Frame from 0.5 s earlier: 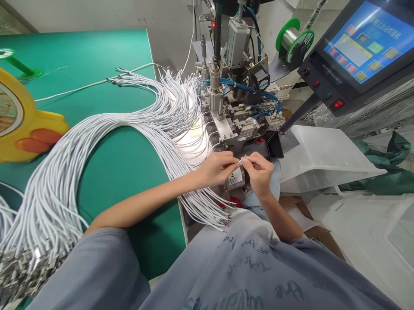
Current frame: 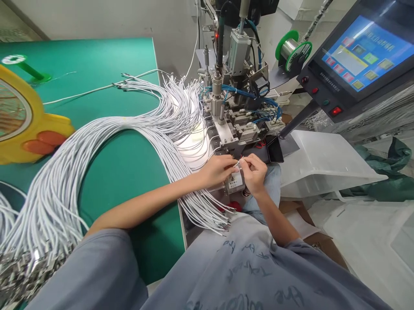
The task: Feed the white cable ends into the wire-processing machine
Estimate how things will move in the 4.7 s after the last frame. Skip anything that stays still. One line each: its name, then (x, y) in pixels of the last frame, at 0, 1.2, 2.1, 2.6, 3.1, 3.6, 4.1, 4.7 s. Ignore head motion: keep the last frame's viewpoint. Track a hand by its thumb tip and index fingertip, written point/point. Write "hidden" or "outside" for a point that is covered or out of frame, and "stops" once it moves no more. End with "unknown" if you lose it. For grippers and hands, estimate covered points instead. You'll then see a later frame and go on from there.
white cable: (237, 164) (230, 156) (229, 158) (216, 149) stops
white cable: hidden hidden hidden (210, 195) (231, 192) (246, 176) (245, 173) (240, 169)
left hand: (237, 166)/(236, 169) (223, 161)/(229, 159) (215, 163)/(217, 168) (211, 155)/(214, 157) (247, 180)/(248, 174) (245, 176)/(246, 180) (242, 173)/(246, 178) (233, 170)/(238, 172)
right hand: (241, 159)/(238, 165) (234, 156)/(235, 158) (237, 151)/(241, 157) (214, 201)/(211, 199) (231, 192)/(232, 195) (249, 176)/(247, 174) (247, 172)/(243, 175) (244, 168)/(243, 176)

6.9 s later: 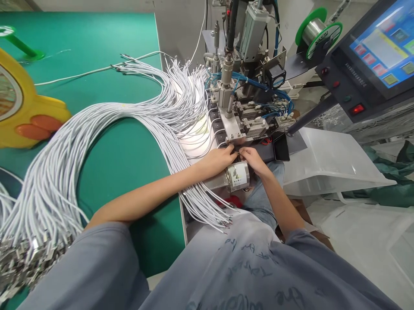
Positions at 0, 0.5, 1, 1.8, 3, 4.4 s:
white cable: (235, 153) (228, 151) (217, 132) stops
white cable: hidden hidden (226, 185) (240, 160) (240, 162) (240, 156)
left hand: (228, 158)/(232, 156) (217, 156)/(218, 160) (240, 161)/(239, 162) (239, 161)/(237, 169) (235, 162)/(239, 166) (235, 161)/(237, 162)
right hand: (237, 149)/(241, 156) (249, 153)/(246, 158) (231, 187)/(228, 189) (243, 159)/(239, 158) (241, 159)/(240, 164) (242, 154)/(240, 161)

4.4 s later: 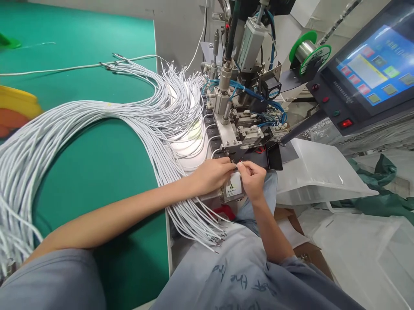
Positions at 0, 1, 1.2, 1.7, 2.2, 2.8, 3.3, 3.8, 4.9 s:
white cable: (235, 165) (232, 162) (232, 161) (229, 163) (214, 151) stops
white cable: hidden hidden hidden hidden (198, 206) (231, 202) (253, 182) (248, 181) (244, 174)
left hand: (230, 170)/(232, 172) (223, 166)/(228, 162) (223, 165)/(229, 162) (214, 167)/(214, 172) (208, 155)/(211, 159) (252, 200)/(254, 189) (247, 182)/(249, 186) (245, 180)/(243, 184) (237, 174)/(235, 176)
right hand: (238, 163)/(236, 170) (234, 159)/(235, 163) (234, 158)/(236, 164) (233, 157)/(237, 165) (205, 205)/(205, 203) (231, 199)/(227, 201) (250, 180)/(245, 181) (247, 178)/(244, 185) (244, 172)/(244, 181)

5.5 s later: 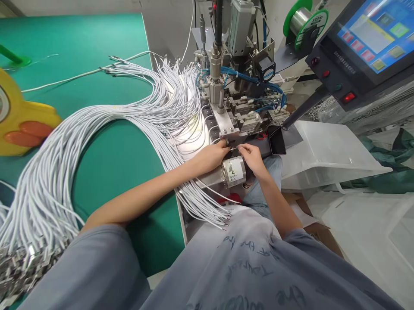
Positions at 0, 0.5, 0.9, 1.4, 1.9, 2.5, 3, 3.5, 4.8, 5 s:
white cable: (233, 149) (231, 149) (231, 149) (229, 150) (216, 142) (214, 143) (214, 143) (214, 143) hidden hidden
white cable: hidden hidden hidden hidden (219, 184) (248, 173) (246, 166) (241, 162) (232, 148) (232, 147)
left hand: (221, 153)/(224, 154) (220, 153)/(229, 150) (221, 153)/(228, 150) (218, 155)/(219, 158) (209, 148)/(211, 152) (246, 173)/(249, 170) (243, 168)/(247, 172) (238, 163)/(239, 167) (221, 153)/(229, 150) (221, 153)/(229, 150)
right hand: (239, 147)/(235, 149) (234, 147)/(234, 150) (233, 145)/(233, 150) (232, 146)/(236, 151) (228, 183)/(227, 183) (252, 175)/(253, 171) (249, 163)/(245, 163) (244, 158)/(239, 159) (234, 147)/(235, 150) (234, 147)/(234, 149)

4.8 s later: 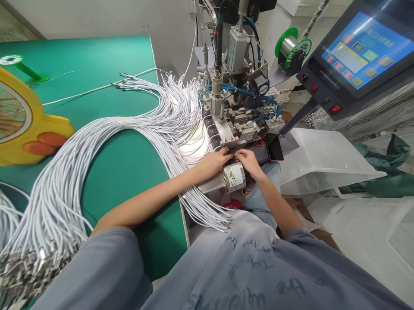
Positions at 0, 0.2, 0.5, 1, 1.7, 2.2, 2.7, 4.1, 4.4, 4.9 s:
white cable: (232, 155) (233, 154) (233, 154) (230, 156) (215, 152) (213, 150) (211, 138) stops
white cable: hidden hidden hidden hidden hidden (194, 185) (209, 197) (237, 157) stops
left hand: (223, 159)/(230, 157) (222, 160)/(230, 157) (223, 160)/(229, 157) (224, 160)/(227, 159) (211, 155)/(213, 157) (213, 156)/(214, 160) (231, 172)/(226, 176) (234, 159)/(238, 161) (233, 160)/(234, 163) (230, 157)/(228, 165)
right hand: (234, 153)/(235, 156) (235, 154)/(235, 156) (234, 153)/(235, 156) (232, 151)/(236, 157) (218, 181)/(216, 184) (198, 185)/(197, 187) (201, 191)/(188, 181) (240, 157)/(236, 157) (238, 158)/(236, 161) (237, 158)/(236, 164)

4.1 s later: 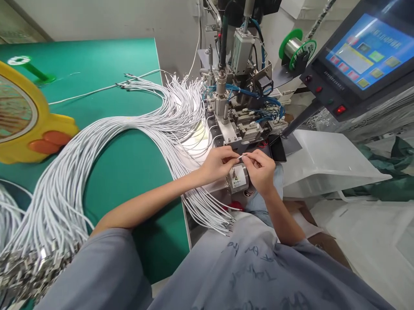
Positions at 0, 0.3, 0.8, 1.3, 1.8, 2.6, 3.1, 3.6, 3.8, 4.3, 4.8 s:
white cable: (241, 157) (240, 159) (238, 157) (237, 155) (237, 156) (236, 156) (232, 158) (232, 158) (232, 158) (217, 148) (214, 152)
left hand: (238, 159)/(242, 162) (237, 160)/(238, 163) (234, 157)/(232, 165) (232, 159)/(234, 161) (229, 160)/(233, 159) (228, 161)/(232, 159) (218, 162)/(218, 168) (220, 162)/(220, 167) (220, 163)/(220, 168) (211, 147)/(211, 150) (196, 97)/(192, 100)
right hand: (244, 157)/(240, 157) (242, 158)/(240, 162) (241, 158)/(240, 164) (243, 154)/(239, 156) (238, 155)/(238, 157) (236, 154)/(237, 156) (240, 152)/(239, 157) (242, 153)/(238, 157) (238, 153)/(239, 158) (236, 162)/(235, 167) (231, 165)/(231, 170)

